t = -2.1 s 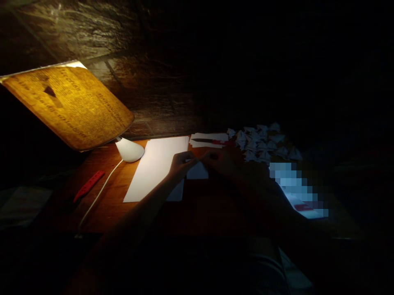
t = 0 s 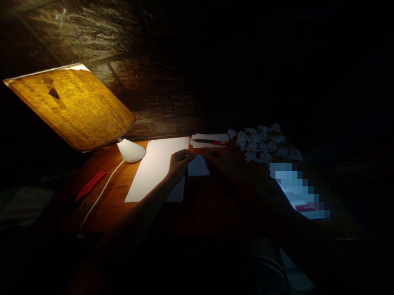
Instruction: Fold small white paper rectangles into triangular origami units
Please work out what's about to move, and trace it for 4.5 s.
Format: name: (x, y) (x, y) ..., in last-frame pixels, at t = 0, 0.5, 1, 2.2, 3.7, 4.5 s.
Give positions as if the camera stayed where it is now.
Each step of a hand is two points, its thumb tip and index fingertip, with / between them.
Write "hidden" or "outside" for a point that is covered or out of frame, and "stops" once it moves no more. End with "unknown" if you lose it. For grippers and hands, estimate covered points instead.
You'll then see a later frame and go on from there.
small white folded paper: (198, 166) (194, 159) (194, 159) (197, 161) (195, 160) (199, 153)
left hand: (198, 154)/(192, 160) (190, 150)/(182, 157) (192, 152)/(187, 156) (194, 152)/(186, 159) (192, 150)/(186, 158) (190, 148)/(190, 147)
right hand: (202, 154)/(206, 159) (199, 157)/(205, 161) (196, 158)/(206, 163) (203, 151)/(208, 158) (205, 146)/(205, 152) (209, 151)/(210, 146)

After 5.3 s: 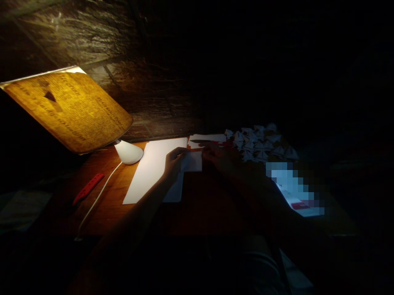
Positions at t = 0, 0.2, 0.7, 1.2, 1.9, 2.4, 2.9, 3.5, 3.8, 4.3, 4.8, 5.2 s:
small white folded paper: (193, 161) (193, 162) (200, 148) (199, 151) (200, 155) (201, 160) (202, 166) stops
left hand: (189, 153)/(189, 152) (189, 152)/(189, 151) (191, 154)/(188, 146) (190, 152)/(188, 147) (190, 151)/(191, 155) (200, 165)/(198, 152) (197, 158)/(196, 153) (200, 170)/(199, 157) (200, 170)/(204, 163) (200, 170)/(198, 160) (199, 169)/(201, 155) (199, 169)/(200, 157)
right hand: (202, 157)/(197, 148) (200, 159)/(196, 153) (206, 151)/(212, 144) (197, 158)/(199, 143) (208, 140)/(200, 149) (200, 154)/(198, 152) (197, 163)/(198, 156) (208, 159)/(207, 150) (211, 157)/(209, 151) (204, 160)/(200, 160) stops

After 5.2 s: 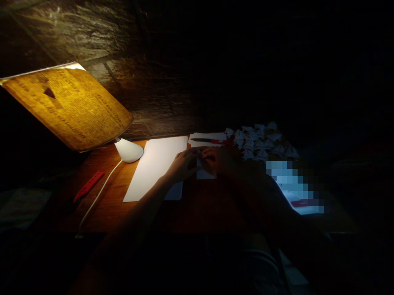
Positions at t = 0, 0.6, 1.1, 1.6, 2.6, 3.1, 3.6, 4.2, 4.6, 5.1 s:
right hand: (205, 160)/(200, 161) (205, 160)/(200, 161) (205, 160)/(200, 161) (206, 160)/(201, 160) (209, 154)/(204, 154) (208, 157)/(204, 156) (209, 156)/(204, 155) (210, 157)/(204, 154) (211, 157)/(203, 152) (210, 158)/(205, 151)

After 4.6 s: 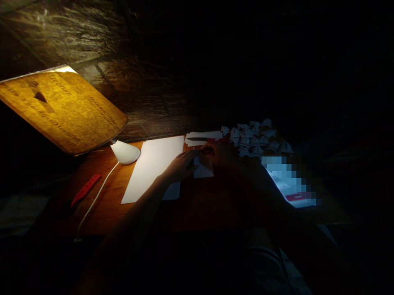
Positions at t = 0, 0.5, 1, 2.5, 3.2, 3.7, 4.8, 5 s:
right hand: (207, 156)/(200, 151) (207, 157)/(202, 150) (204, 156)/(201, 151) (213, 159)/(211, 163) (212, 161)/(211, 162) (213, 162)/(211, 162) (201, 166)/(197, 164) (202, 166)/(199, 168)

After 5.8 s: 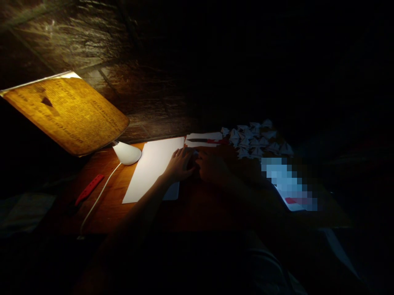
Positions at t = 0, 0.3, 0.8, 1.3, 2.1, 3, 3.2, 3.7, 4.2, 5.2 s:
small white folded paper: (196, 162) (197, 162) (198, 167) (203, 168) (203, 168) (204, 166) (203, 165) (202, 167) (202, 166) (198, 166)
left hand: (194, 167)/(196, 152) (194, 167)/(195, 152) (189, 160)/(195, 155) (193, 160)/(196, 158) (192, 162)/(197, 157) (193, 162)/(192, 153) (192, 162)/(192, 154) (190, 164)/(192, 154) (192, 164)/(191, 154) (190, 155)/(188, 155)
right hand: (199, 166)/(198, 165) (199, 166)/(197, 166) (201, 162)/(199, 165) (198, 156)/(200, 154) (208, 157)/(206, 160) (212, 155)/(212, 159) (211, 156)/(212, 160) (203, 162)/(199, 165) (210, 158)/(210, 161) (200, 160)/(198, 155)

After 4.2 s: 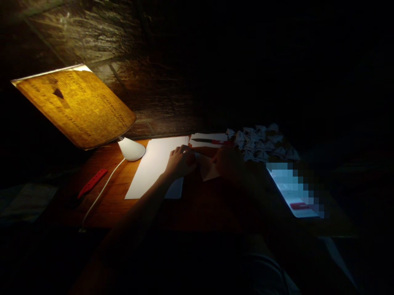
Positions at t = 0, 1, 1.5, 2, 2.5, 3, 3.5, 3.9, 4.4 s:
small white folded paper: (206, 166) (202, 165) (199, 164) (200, 162) (199, 166) (200, 171) (197, 167) (198, 169) (199, 170)
left hand: (195, 163)/(195, 153) (195, 155)/(192, 154) (185, 147)/(181, 152) (191, 149)/(193, 146) (193, 149)/(194, 152) (201, 161)/(200, 151) (193, 160)/(196, 155) (192, 162)/(201, 157) (192, 165)/(208, 162)
right hand: (214, 158)/(214, 162) (205, 160)/(203, 155) (202, 158)/(201, 158) (203, 156)/(202, 154) (197, 159)/(196, 158) (206, 155)/(204, 152) (211, 154)/(209, 153) (213, 155)/(208, 155) (214, 153)/(211, 152)

